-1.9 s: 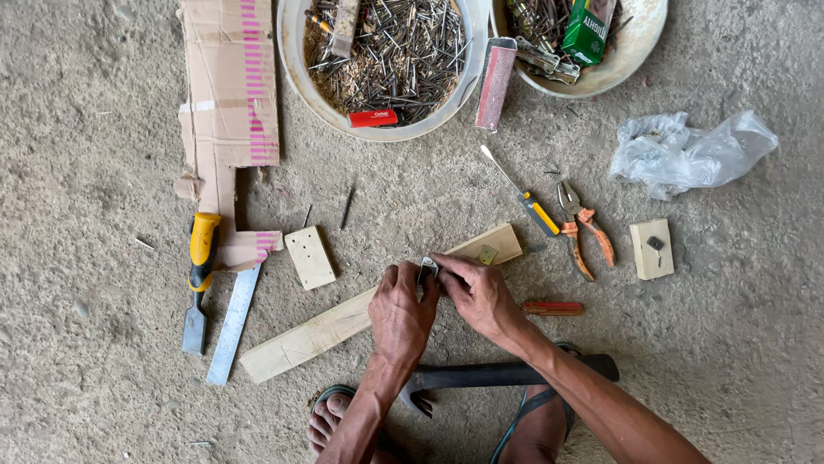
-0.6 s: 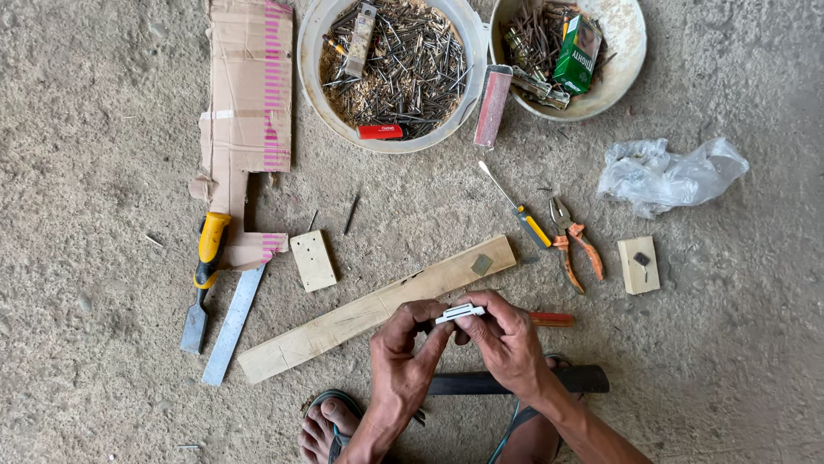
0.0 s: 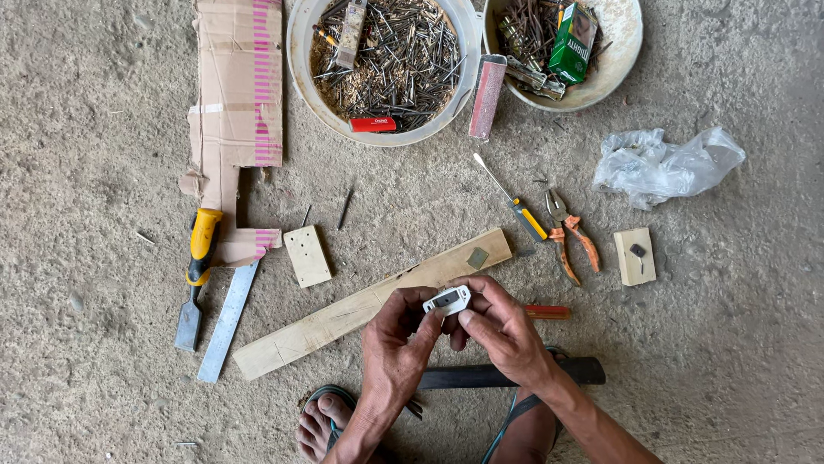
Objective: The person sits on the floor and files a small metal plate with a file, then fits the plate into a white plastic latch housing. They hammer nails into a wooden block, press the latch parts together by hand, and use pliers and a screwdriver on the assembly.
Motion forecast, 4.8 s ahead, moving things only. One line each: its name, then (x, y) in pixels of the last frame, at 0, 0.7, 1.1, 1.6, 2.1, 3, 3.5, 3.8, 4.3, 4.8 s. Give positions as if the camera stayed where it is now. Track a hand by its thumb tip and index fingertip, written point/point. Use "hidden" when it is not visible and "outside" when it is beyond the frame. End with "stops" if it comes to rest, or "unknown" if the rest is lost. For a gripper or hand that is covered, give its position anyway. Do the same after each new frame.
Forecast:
white plastic latch housing: (447, 302) (411, 286) (400, 281) (386, 297) hidden hidden hidden hidden hidden hidden
small dark metal plate: (637, 250) (637, 250) (634, 252) (424, 278) (428, 276) (428, 276) hidden hidden hidden hidden
claw hammer with black handle: (487, 375) (487, 375) (487, 375) (487, 375) (487, 375) (497, 386) (552, 336) (568, 321) (572, 342) (580, 335)
yellow and gray screwdriver: (516, 202) (516, 202) (516, 202) (516, 202) (499, 219) (382, 281) (396, 285) (396, 287) (394, 277) (391, 267)
left hand: (436, 316)/(434, 300) (400, 290)/(399, 282) (389, 285)/(386, 273) (374, 291)/(368, 276) (411, 260)/(411, 229) (405, 290)/(414, 282) (416, 287)/(422, 277) (414, 284)/(421, 276) (418, 302)/(424, 286) (405, 280)/(415, 277)
right hand: (463, 314)/(450, 291) (482, 300)/(480, 274) (626, 254)/(637, 239) (422, 276)/(422, 266) (509, 244)/(514, 219) (449, 396)/(443, 362) (542, 356)/(543, 329) (547, 342)/(545, 285) (498, 355)/(472, 310) (528, 340)/(513, 296)

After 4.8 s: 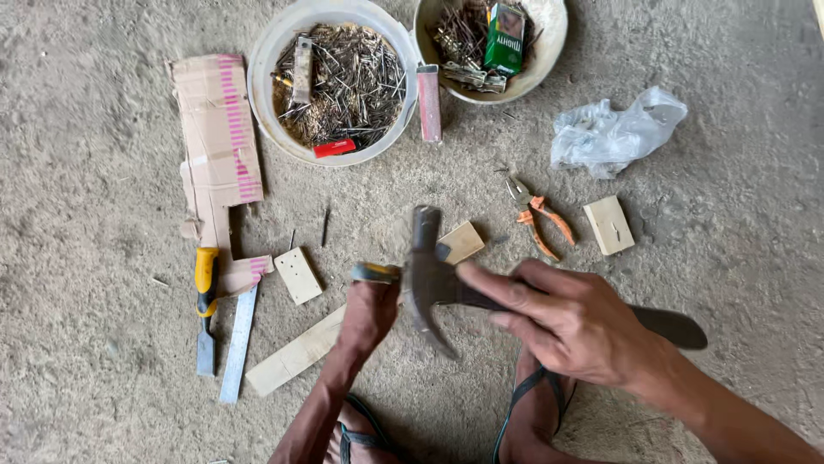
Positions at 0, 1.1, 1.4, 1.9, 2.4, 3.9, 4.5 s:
white plastic latch housing: hidden (375, 332) (381, 308) (405, 290) (397, 292) (403, 302) (408, 300)
small dark metal plate: hidden hidden (355, 338) (393, 289) (387, 289) (397, 302) (398, 303)
claw hammer with black handle: (541, 303) (570, 239) stops
yellow and gray screwdriver: (381, 273) (367, 216) stops
left hand: (401, 284)/(410, 279) (339, 314)/(340, 311) (358, 346)/(357, 337) (395, 298)/(393, 291) (385, 309)/(380, 292) (403, 321)/(396, 308) (405, 336)/(402, 306)
right hand: (500, 317)/(477, 277) (383, 353)/(381, 315) (384, 315)/(376, 294) (411, 299)/(398, 280) (407, 302)/(395, 283) (419, 315)/(407, 291) (427, 310)/(415, 287)

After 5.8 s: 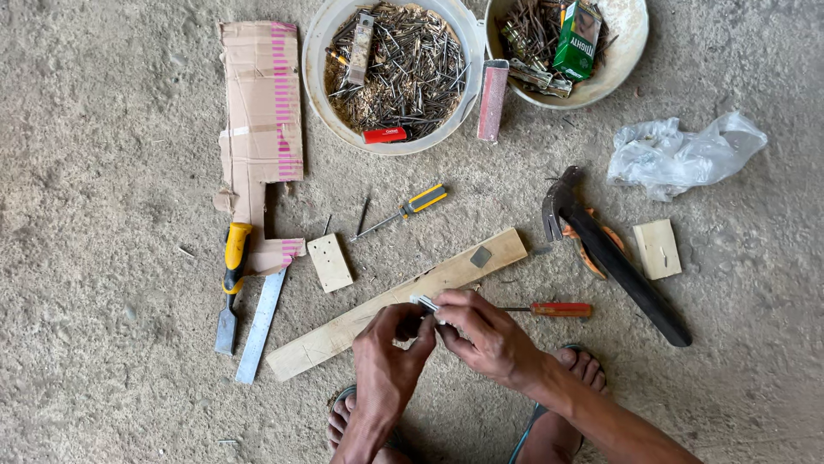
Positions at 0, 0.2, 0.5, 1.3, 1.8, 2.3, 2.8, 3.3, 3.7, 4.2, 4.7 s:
white plastic latch housing: (429, 307) (432, 285) (434, 275) (474, 245) stops
claw hammer with black handle: (613, 260) (613, 260) (613, 260) (619, 265) (571, 303) (517, 309) (519, 374) (506, 376) (496, 353) (511, 342) (507, 351)
yellow and gray screwdriver: (406, 209) (406, 209) (406, 209) (330, 266) (359, 328) (361, 329) (373, 327) (370, 330) (377, 323) (389, 310) (386, 310)
left hand: (424, 326)/(417, 314) (404, 317)/(396, 312) (409, 317)/(392, 311) (370, 267)/(377, 270) (384, 317)/(385, 307) (377, 321)/(381, 306) (393, 314)/(395, 304) (391, 319)/(393, 307) (403, 355)/(388, 305) (411, 334)/(381, 292) (404, 336)/(394, 307)
right hand: (443, 333)/(442, 315) (436, 305)/(437, 287) (450, 293)/(446, 269) (582, 247)/(604, 228) (533, 305)/(525, 275) (480, 330)/(473, 279) (470, 345)/(455, 337) (452, 343)/(453, 338) (453, 366)/(409, 352) (447, 371)/(392, 330) (464, 380)/(426, 343)

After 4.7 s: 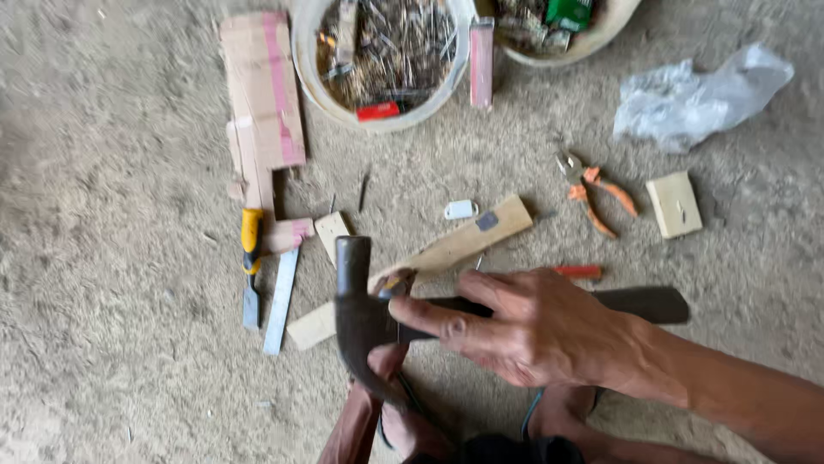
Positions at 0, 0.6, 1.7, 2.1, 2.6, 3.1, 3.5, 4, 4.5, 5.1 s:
claw hammer with black handle: (496, 313) (514, 304) (502, 306) (521, 284) (528, 281) (506, 262) (497, 200) (457, 189) (454, 188) (469, 287)
yellow and gray screwdriver: (395, 282) hidden hidden (375, 281) (355, 276) (375, 297) (392, 304) (379, 306) (372, 308) (363, 312)
left hand: (418, 306)/(407, 280) (406, 277)/(411, 263) (406, 290)/(405, 269) (405, 280)/(404, 279) (394, 271)/(403, 268) (426, 295)/(434, 288) (437, 296)/(443, 292) (417, 274)/(427, 269) (395, 248)/(403, 246) (401, 281)/(406, 274)
right hand: (460, 343)/(412, 308) (452, 326)/(402, 292) (460, 329)/(425, 308) (467, 299)/(426, 267) (498, 290)/(497, 237) (489, 275)/(496, 263) (482, 213)/(485, 201) (438, 197)/(432, 180) (429, 198)/(433, 185) (441, 290)/(444, 278)

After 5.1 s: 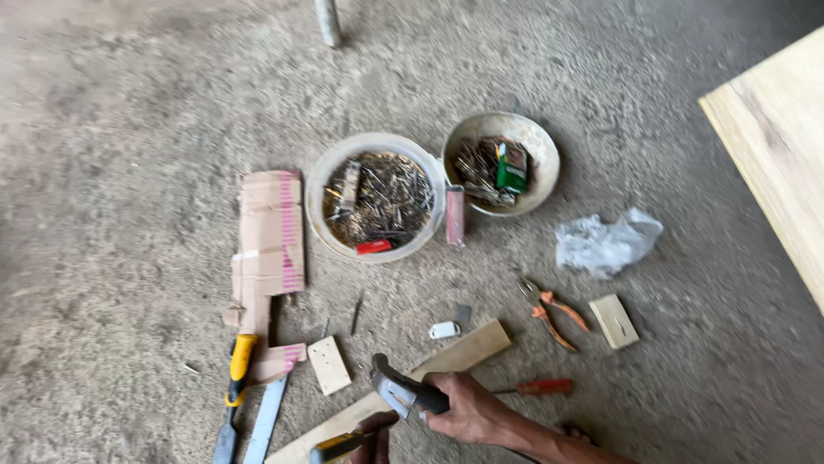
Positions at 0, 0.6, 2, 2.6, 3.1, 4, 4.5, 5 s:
claw hammer with black handle: (453, 409) (471, 447) hidden (547, 344) (588, 400) (582, 415) (577, 386) (544, 374)
yellow and gray screwdriver: (348, 443) (377, 422) (243, 429) (334, 298) (305, 294) stops
large dark nail: (355, 316) (355, 316) (355, 316) (355, 316) (354, 309) (381, 324) (392, 320) (392, 317)
left hand: (384, 406)/(388, 399) (407, 438)/(403, 428) (288, 433)/(283, 426) (354, 333)/(342, 319) (357, 316)/(351, 314) (387, 320)/(384, 313) (388, 323)/(393, 319) (394, 318)/(399, 314)
right hand: (426, 413)/(428, 400) (428, 451)/(435, 434) unknown

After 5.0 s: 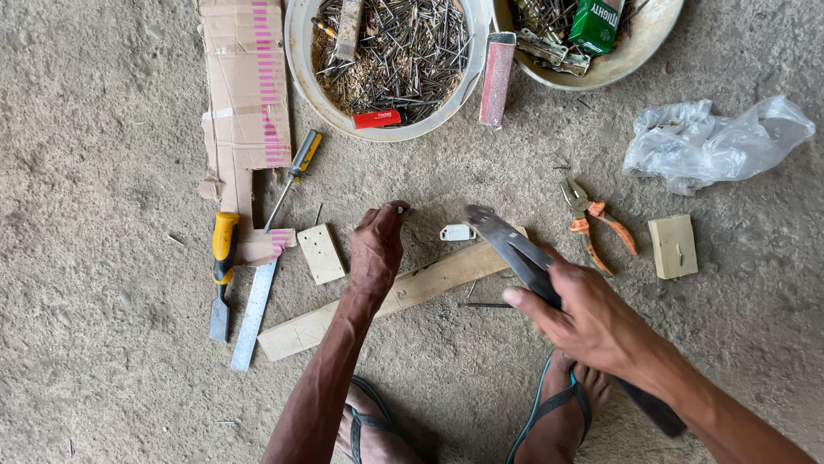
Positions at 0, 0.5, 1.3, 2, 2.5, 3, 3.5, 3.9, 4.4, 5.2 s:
white plastic latch housing: (457, 232) (457, 232) (457, 232) (457, 232) (457, 232) (457, 232) (457, 232) (457, 232) (456, 233) (454, 292)
small dark metal plate: (404, 210) hidden hidden hidden hidden hidden (417, 261) (430, 275) (433, 280) (439, 290)
claw hammer with black handle: (569, 309) (494, 268) (493, 273) (495, 254) (584, 295) (725, 353) (719, 360) stops
large dark nail: (399, 210) hidden hidden hidden (376, 203) (383, 202) (391, 202) stops
left hand: (404, 207)/(410, 202) (400, 219)/(407, 201) (409, 207)/(420, 200) (411, 204)/(414, 192) (381, 208)/(375, 201) (402, 215)/(414, 194) (404, 255)/(417, 260) (421, 272)/(425, 270) (408, 299)/(412, 298) (441, 302)/(432, 297)
right hand: (507, 292)/(523, 276) (457, 261)/(469, 246) (455, 259)/(471, 237) (466, 248)/(480, 237) (560, 277)/(579, 253) (691, 330)/(752, 327) (521, 242)/(522, 223) (478, 231)/(472, 218) (461, 241)/(459, 221) (484, 288)/(474, 262)

